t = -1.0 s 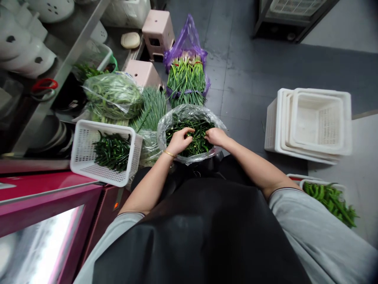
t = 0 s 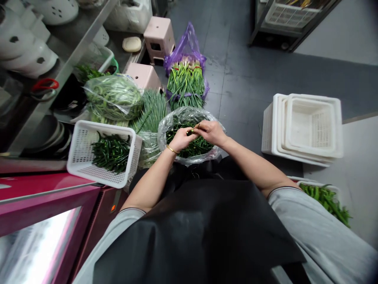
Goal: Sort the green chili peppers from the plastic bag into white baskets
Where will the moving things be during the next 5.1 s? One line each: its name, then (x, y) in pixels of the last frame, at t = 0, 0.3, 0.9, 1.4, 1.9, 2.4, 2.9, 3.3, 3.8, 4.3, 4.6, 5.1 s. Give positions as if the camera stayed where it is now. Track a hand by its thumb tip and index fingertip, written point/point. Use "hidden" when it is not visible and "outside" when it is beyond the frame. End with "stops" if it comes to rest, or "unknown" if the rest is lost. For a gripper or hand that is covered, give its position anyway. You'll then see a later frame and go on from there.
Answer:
handful of green chili peppers: (189, 133) (176, 142) (177, 140) (176, 140) (188, 131) (180, 143) (182, 141) (175, 142) (190, 138) (192, 132) (180, 131) (185, 142)
left hand: (199, 136)/(196, 137) (184, 137)/(183, 139) (180, 134)/(178, 138) (185, 130)/(184, 132) (199, 133)/(193, 133) (191, 136)/(187, 137) (187, 127)/(185, 133) (181, 132)/(179, 135) (194, 139)/(194, 138) (195, 134)/(197, 131) (186, 132)/(186, 130) (192, 133)/(187, 135)
right hand: (196, 129)/(196, 130) (202, 147)/(204, 146) (201, 138)/(199, 134) (198, 139)/(196, 134) (193, 124)/(194, 126) (198, 141)/(201, 141) (190, 140)/(192, 147) (198, 142)/(200, 140) (205, 133)/(205, 130) (200, 130)/(200, 133) (204, 130)/(202, 130) (190, 138)/(190, 139)

